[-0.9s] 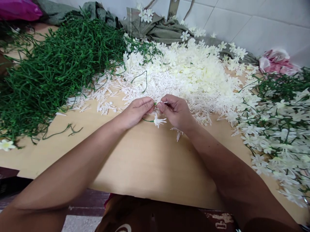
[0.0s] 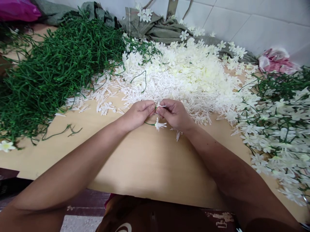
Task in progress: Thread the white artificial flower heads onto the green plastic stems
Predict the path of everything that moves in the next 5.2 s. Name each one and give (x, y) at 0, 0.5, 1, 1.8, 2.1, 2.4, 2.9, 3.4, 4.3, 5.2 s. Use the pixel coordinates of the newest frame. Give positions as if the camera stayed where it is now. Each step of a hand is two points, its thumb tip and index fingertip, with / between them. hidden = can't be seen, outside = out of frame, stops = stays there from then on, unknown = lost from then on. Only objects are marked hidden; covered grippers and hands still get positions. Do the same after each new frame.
left hand: (162, 106)/(149, 115) (165, 104)/(151, 114) (163, 106)/(151, 114) (160, 103)/(154, 112) (159, 103)/(156, 112) (158, 102)/(155, 111) (162, 101)/(152, 112) (162, 104)/(151, 114) (161, 100)/(154, 110) (163, 100)/(154, 114)
right hand: (152, 109)/(161, 115) (157, 104)/(162, 112) (154, 106)/(166, 113) (157, 104)/(161, 105) (156, 106)/(158, 100) (157, 110)/(155, 97) (160, 104)/(162, 108) (156, 106)/(159, 111) (158, 105)/(160, 104) (156, 103)/(160, 107)

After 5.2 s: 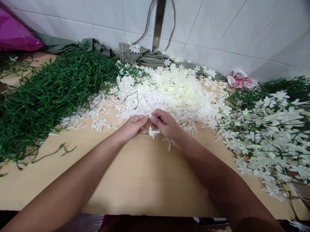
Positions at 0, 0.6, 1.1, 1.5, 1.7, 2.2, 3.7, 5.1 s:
green plastic stem with white flower: (146, 132) (146, 132) (147, 133) (146, 132) (155, 130) hidden hidden hidden
white artificial flower head: (151, 116) (151, 117) (150, 119) (149, 119) (161, 120) hidden hidden hidden
left hand: (153, 116)/(146, 128) (153, 118)/(146, 128) (154, 121)/(145, 130) (151, 120)/(146, 128) (154, 118)/(154, 129) (157, 124)/(157, 133) (143, 118)/(143, 120) (146, 112)/(146, 120)
right hand: (147, 118)/(152, 121) (149, 117)/(153, 123) (147, 123)/(154, 127) (145, 125)/(154, 128) (152, 118)/(164, 121) (192, 93)/(191, 86) (156, 112)/(154, 113) (158, 97)/(155, 93)

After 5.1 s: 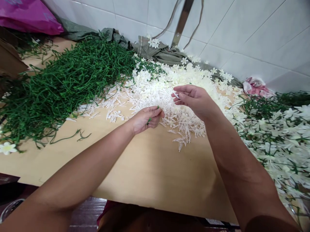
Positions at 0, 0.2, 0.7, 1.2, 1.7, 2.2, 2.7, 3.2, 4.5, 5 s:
white artificial flower head: hidden hidden hidden hidden hidden (154, 97) (160, 106) (159, 109) (166, 108) (167, 107)
left hand: (163, 108)/(162, 116) (163, 107)/(162, 116) (163, 107)/(161, 116) (165, 107)/(164, 107) (162, 105)/(155, 108) (159, 104)/(157, 107) (160, 107)/(155, 107) (157, 105)/(155, 107) (165, 109)/(160, 109) (164, 111)/(161, 111)
right hand: (178, 94)/(174, 90) (184, 156)/(164, 151) (162, 106)/(160, 100) (171, 104)/(169, 99) (166, 109)/(166, 105) (158, 96)/(153, 95) (166, 108)/(159, 109) (165, 109)/(159, 110) (164, 107)/(167, 107) (165, 108)/(167, 108)

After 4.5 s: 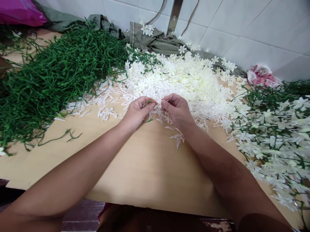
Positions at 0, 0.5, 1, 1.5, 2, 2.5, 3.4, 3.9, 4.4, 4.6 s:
green plastic stem: (148, 112) (148, 114) (150, 115) (150, 117) stops
white artificial flower head: (161, 102) (161, 102) (159, 106) (157, 108) (155, 109) (155, 110) (158, 104) (159, 106) (158, 107) (158, 109)
left hand: (160, 104)/(154, 104) (158, 107)/(155, 107) (158, 105)/(152, 114) (162, 105)/(150, 115) (162, 109)/(150, 116) (160, 111)/(150, 118) (159, 104)/(155, 113) (159, 107)/(152, 115) (163, 107)/(152, 116) (163, 108)/(150, 116)
right hand: (158, 102)/(163, 102) (159, 103)/(162, 103) (158, 104)/(161, 105) (155, 110)/(160, 108) (154, 111)/(159, 109) (156, 110)/(159, 110) (155, 106)/(157, 105) (158, 106)/(160, 108) (158, 105)/(160, 109) (158, 107)/(161, 111)

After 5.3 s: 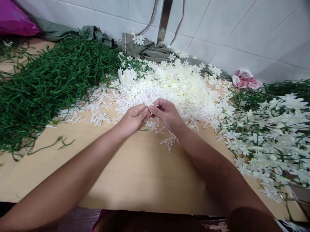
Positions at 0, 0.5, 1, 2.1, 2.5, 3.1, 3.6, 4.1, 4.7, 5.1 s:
green plastic stem: (144, 121) (156, 100) (118, 92) (152, 127) (142, 122) (143, 124) (143, 124) (143, 123) (143, 125) (144, 125)
white artificial flower head: (151, 108) (170, 98) (124, 96) (160, 129) (154, 120) (155, 124) (155, 123) (155, 121) (155, 124) (155, 126)
white artificial flower head: hidden hidden hidden (164, 102) (157, 104) (153, 106) (154, 105) (162, 100) (152, 108) (151, 109)
left hand: (155, 108)/(146, 119) (153, 115)/(154, 106) (124, 89)/(124, 84) (153, 119)/(157, 118) (149, 107)/(145, 106) (150, 109)/(141, 109) (151, 107)/(142, 109) (151, 107)/(143, 109) (152, 111)/(147, 110) (152, 110)/(145, 109)
right hand: (147, 108)/(154, 111) (168, 89)/(173, 94) (149, 126)/(149, 120) (162, 102)/(165, 104) (156, 103)/(159, 103) (154, 106)/(156, 108) (155, 105)/(157, 107) (162, 101)/(163, 100) (155, 106)/(155, 111) (155, 107)/(154, 112)

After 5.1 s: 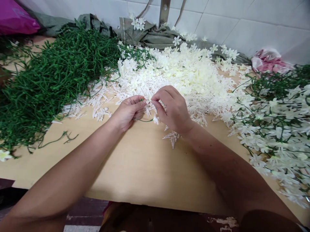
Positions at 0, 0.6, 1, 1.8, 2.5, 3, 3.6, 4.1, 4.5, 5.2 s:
white artificial flower head: (155, 120) (154, 122) (156, 122) (160, 118) (162, 117) (161, 119) (162, 124) (162, 124) (162, 125) (159, 123)
white artificial flower head: (150, 102) (150, 101) (151, 102) (153, 105) (153, 105) (152, 104) (153, 105) (153, 105) (156, 105) (152, 104)
left hand: (151, 103)/(144, 102) (151, 102)/(145, 104) (152, 105)/(148, 108) (154, 104)/(147, 110) (155, 102)/(147, 113) (157, 104)/(146, 114) (157, 107)/(148, 116) (158, 109)/(148, 117) (157, 101)/(152, 113) (156, 103)/(149, 113)
right hand: (154, 99)/(154, 105) (145, 111)/(148, 98) (149, 105)/(152, 104) (147, 105)/(157, 105) (147, 105)/(159, 108) (146, 110)/(157, 109) (148, 113)/(157, 110) (147, 113)/(157, 109) (155, 101)/(158, 105) (146, 109)/(155, 107)

